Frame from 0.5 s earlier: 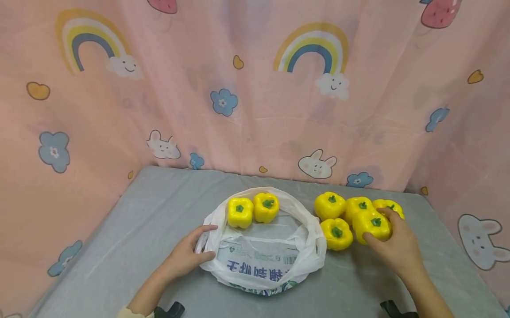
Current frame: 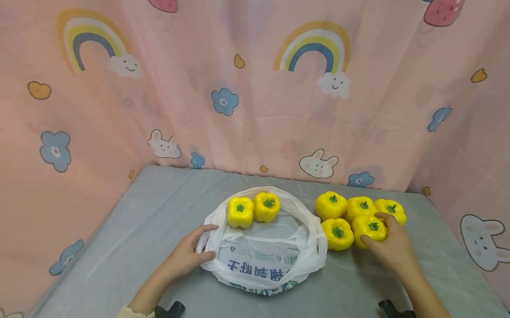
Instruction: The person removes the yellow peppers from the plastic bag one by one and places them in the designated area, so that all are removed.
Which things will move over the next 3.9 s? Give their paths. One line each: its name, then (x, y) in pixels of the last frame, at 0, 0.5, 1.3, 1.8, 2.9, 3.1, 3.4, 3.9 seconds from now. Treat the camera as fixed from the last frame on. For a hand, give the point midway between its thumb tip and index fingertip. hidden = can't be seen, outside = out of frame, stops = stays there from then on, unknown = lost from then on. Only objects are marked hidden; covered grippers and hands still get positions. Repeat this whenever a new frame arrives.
right hand: (375, 224) (374, 226) (374, 224) (365, 215) (310, 194) (296, 196) (281, 197) (272, 199)

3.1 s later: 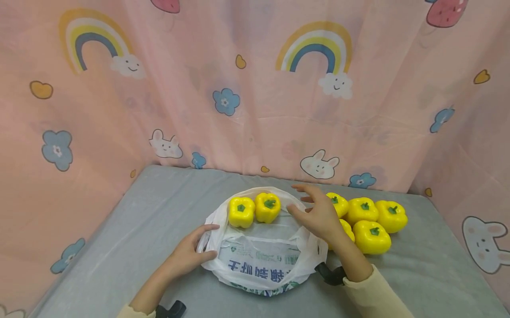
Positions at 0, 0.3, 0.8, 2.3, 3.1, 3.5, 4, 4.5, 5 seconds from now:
yellow bell pepper: (268, 208) (268, 208) (268, 207) (268, 208) (279, 207) (295, 208) (327, 209) (360, 210) (390, 215)
right hand: (297, 196) (282, 197) (273, 200) (266, 203) (278, 203) (296, 203) (328, 202) (359, 203) (388, 206)

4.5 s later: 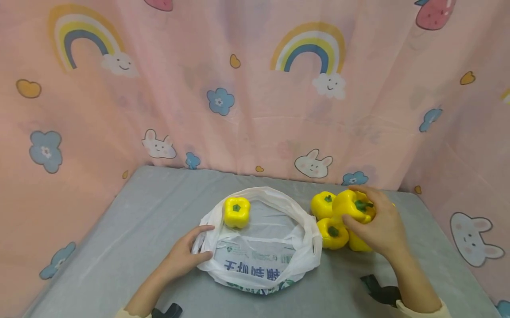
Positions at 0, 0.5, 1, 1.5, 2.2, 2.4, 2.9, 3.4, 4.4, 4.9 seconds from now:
yellow bell pepper: (354, 208) (383, 213) (401, 223) (403, 233) (398, 237) (397, 238) stops
right hand: (352, 201) (380, 204) (397, 214) (399, 223) (393, 229) (392, 229) (390, 231) (388, 231) (390, 229) (374, 218)

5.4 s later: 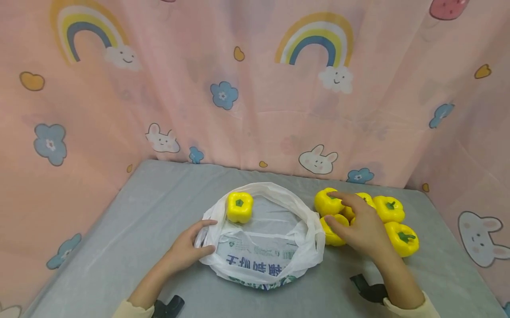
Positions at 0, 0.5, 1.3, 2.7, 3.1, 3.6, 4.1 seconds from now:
yellow bell pepper: (239, 207) (239, 207) (240, 207) (269, 217) (298, 228) (337, 244) (347, 259)
right hand: (333, 205) (283, 199) (247, 202) (275, 216) (306, 227) (346, 240) (353, 252)

